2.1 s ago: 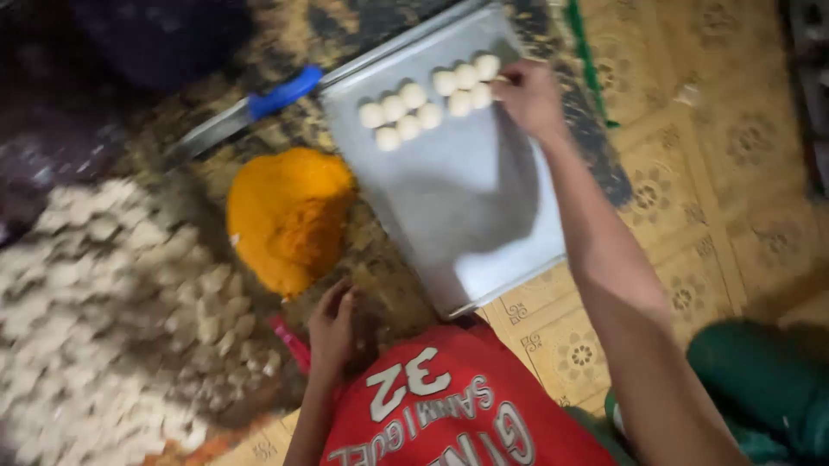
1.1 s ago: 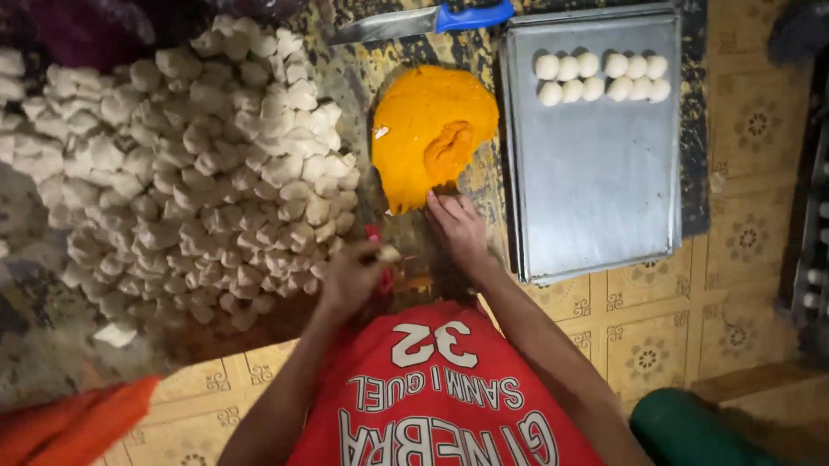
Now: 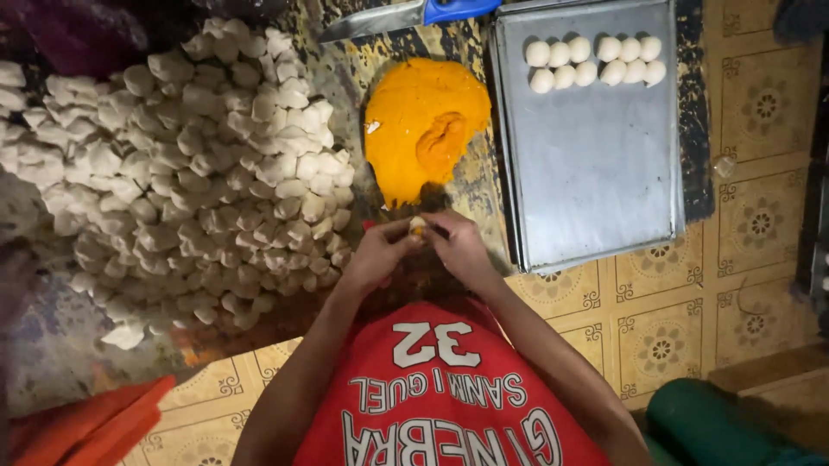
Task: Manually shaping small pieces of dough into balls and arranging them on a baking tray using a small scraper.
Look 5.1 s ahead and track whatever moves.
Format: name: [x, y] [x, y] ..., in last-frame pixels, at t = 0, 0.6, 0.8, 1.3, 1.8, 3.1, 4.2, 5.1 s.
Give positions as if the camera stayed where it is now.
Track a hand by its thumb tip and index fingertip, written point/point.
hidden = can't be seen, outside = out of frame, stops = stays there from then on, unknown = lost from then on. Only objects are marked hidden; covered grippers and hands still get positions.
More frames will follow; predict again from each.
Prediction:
white dough ball: [417, 228] [426, 232] [434, 233] [433, 231] [447, 229] [556, 131] stops
white dough ball: hidden hidden hidden hidden hidden [365, 240] [422, 221] [449, 227]
left hand: [424, 239]/[418, 218] [429, 233]/[428, 216] [437, 234]/[438, 223] [440, 248]/[429, 215] [445, 222]/[436, 207] [379, 254]/[353, 204] [422, 242]/[419, 208] [453, 243]/[456, 219]
right hand: [423, 232]/[419, 217] [442, 235]/[434, 218] [447, 226]/[444, 223] [439, 230]/[437, 222] [462, 234]/[460, 208] [409, 205]/[412, 198] [423, 229]/[428, 213] [454, 234]/[449, 228]

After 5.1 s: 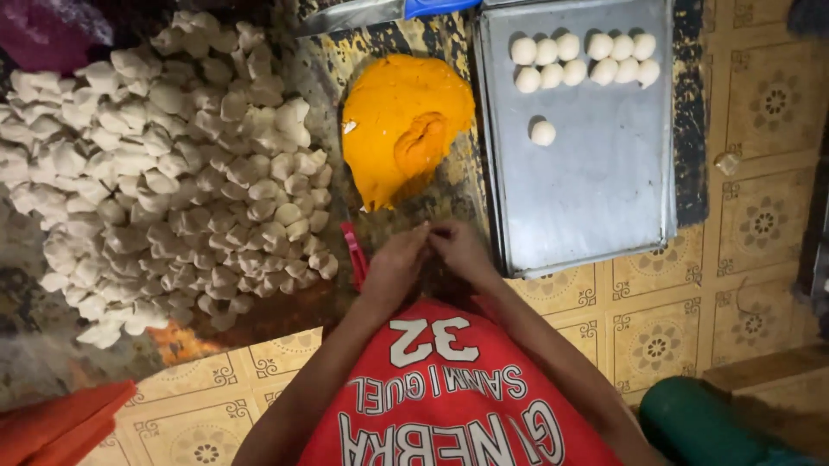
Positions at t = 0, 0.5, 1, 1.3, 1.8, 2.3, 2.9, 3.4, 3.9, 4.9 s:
white dough ball: [426, 233] [413, 237] [550, 159] stops
white dough ball: hidden hidden hidden hidden [301, 234] [356, 243] [393, 242] [401, 233] [418, 237] [561, 161]
left hand: [426, 252]/[429, 228] [409, 236]/[401, 204] [458, 231]/[458, 213] [371, 253]/[371, 245] [291, 251]/[288, 243] [355, 250]/[348, 242] [395, 256]/[389, 235] [393, 249]/[395, 227] [413, 247]/[417, 227] [454, 231]/[448, 211]
right hand: [425, 243]/[421, 237] [428, 230]/[431, 212] [563, 154]/[570, 145] [541, 175]/[554, 162] [386, 225]/[381, 214] [370, 244]/[373, 248] [392, 252]/[387, 234] [405, 235]/[400, 228] [417, 242]/[417, 234] [571, 166]/[575, 160]

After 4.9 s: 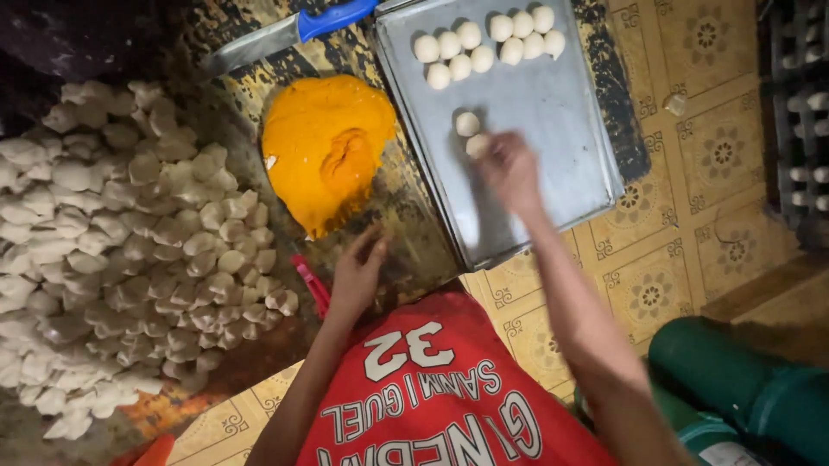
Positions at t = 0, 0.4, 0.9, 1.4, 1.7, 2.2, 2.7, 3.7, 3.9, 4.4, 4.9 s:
white dough ball: [487, 146] [487, 118] stops
white dough ball: hidden hidden [221, 292] [301, 276] [319, 249] [341, 258] [355, 261] [371, 254] [426, 209] [498, 135] [496, 139]
left hand: [384, 245]/[377, 225] [268, 295]/[268, 289] [221, 313]/[210, 302] [286, 289]/[280, 279] [304, 260]/[303, 252] [326, 288]/[318, 260] [343, 267]/[347, 258] [360, 252]/[349, 234] [381, 239]/[375, 221] [350, 282]/[350, 272] [248, 311]/[232, 310]
right hand: [487, 152]/[491, 145] [484, 131]/[490, 108] [305, 257]/[293, 246] [290, 273]/[295, 276] [337, 279]/[313, 266] [327, 269]/[320, 251] [356, 270]/[350, 270] [360, 271]/[360, 246] [425, 219]/[424, 213] [491, 135]/[500, 124] [337, 266]/[329, 255]

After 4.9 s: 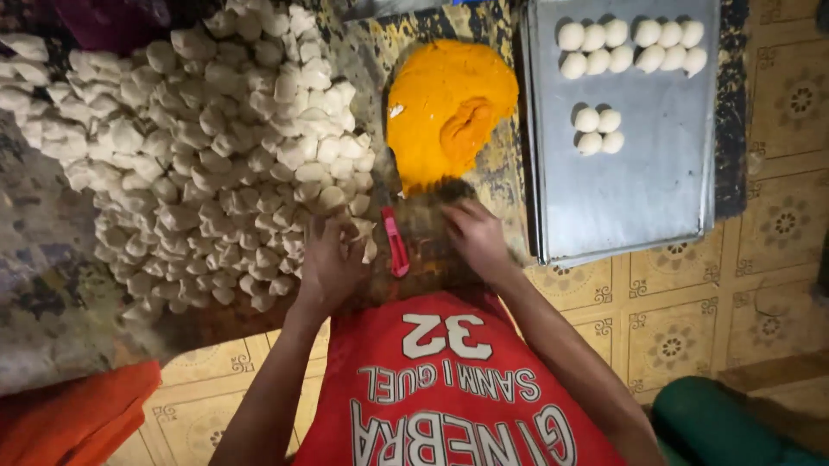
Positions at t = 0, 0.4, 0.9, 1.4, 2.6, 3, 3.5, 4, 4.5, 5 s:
white dough ball: [352, 232] [394, 250] [422, 209] [439, 229] [455, 219] [483, 222] [624, 113] [629, 118] stops
white dough ball: hidden hidden hidden hidden hidden hidden hidden [364, 232] [387, 241] [434, 204]
left hand: [361, 242]/[349, 236] [408, 257]/[398, 242] [427, 219]/[430, 216] [445, 242]/[439, 222] [459, 225]/[457, 199] [487, 221]/[480, 200] [465, 238]/[466, 225] [378, 251]/[369, 240] [392, 240]/[383, 233] [433, 206]/[422, 198]
right hand: [442, 224]/[439, 211] [416, 198]/[422, 194] [437, 246]/[427, 211] [448, 247]/[447, 231] [461, 223]/[460, 215] [498, 228]/[499, 208] [632, 106]/[636, 95] [437, 221]/[430, 213] [403, 209]/[410, 207] [463, 222]/[450, 203]

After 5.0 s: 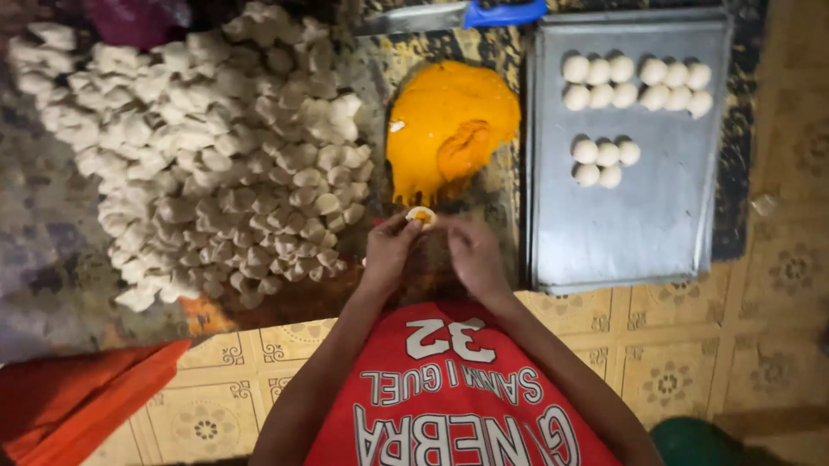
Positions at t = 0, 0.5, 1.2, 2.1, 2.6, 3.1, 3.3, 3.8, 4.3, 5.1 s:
white dough ball: [421, 219] [434, 235] [452, 245] [474, 241] [634, 171] stops
white dough ball: hidden hidden [378, 260] [378, 260] [387, 262] [370, 254] [373, 242] [425, 220] [438, 233] [447, 231]
left hand: [419, 221]/[411, 211] [429, 257]/[433, 225] [459, 249]/[462, 237] [478, 238]/[471, 218] [408, 257]/[397, 241] [376, 258]/[371, 243] [385, 253]/[374, 234] [430, 230]/[425, 217] [438, 248]/[444, 221] [452, 231]/[458, 219]
right hand: [445, 239]/[435, 220] [434, 245]/[433, 225] [461, 245]/[458, 244] [487, 247]/[491, 226] [652, 171]/[654, 166] [434, 220]/[434, 206] [417, 206]/[423, 199] [439, 241]/[432, 220] [444, 237]/[444, 223] [467, 242]/[451, 229]

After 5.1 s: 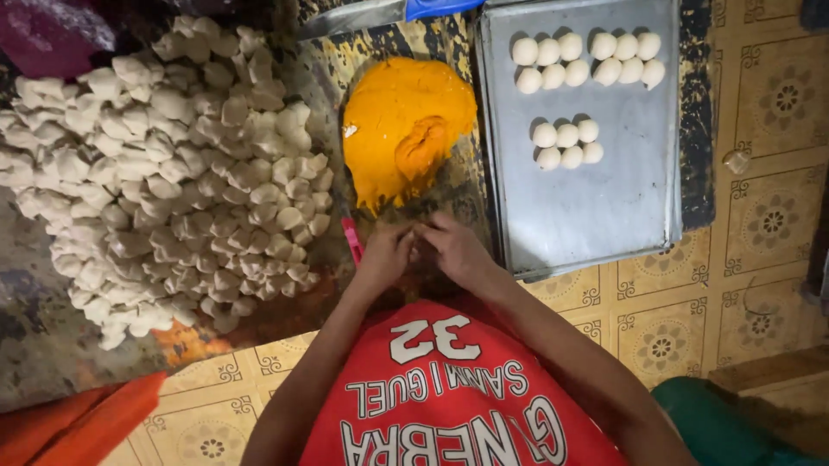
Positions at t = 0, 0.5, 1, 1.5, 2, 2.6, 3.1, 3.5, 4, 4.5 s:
white dough ball: [414, 237] [423, 233] [433, 238] [633, 132] [609, 142] stops
white dough ball: hidden hidden hidden hidden [280, 185] [363, 263] [392, 228] [393, 252] [408, 246] [429, 242]
left hand: [417, 237]/[422, 224] [429, 260]/[425, 229] [426, 235]/[419, 210] [458, 229]/[457, 220] [289, 179]/[284, 177] [370, 276]/[366, 256] [391, 229]/[393, 224] [395, 258]/[395, 240] [410, 255]/[410, 232] [429, 261]/[430, 237]
right hand: [432, 247]/[415, 236] [427, 244]/[425, 235] [447, 245]/[449, 223] [631, 133]/[634, 132] [495, 216]/[486, 208] [399, 204]/[408, 202] [405, 275]/[391, 238] [394, 268]/[392, 250] [417, 247]/[413, 240] [431, 250]/[428, 243]

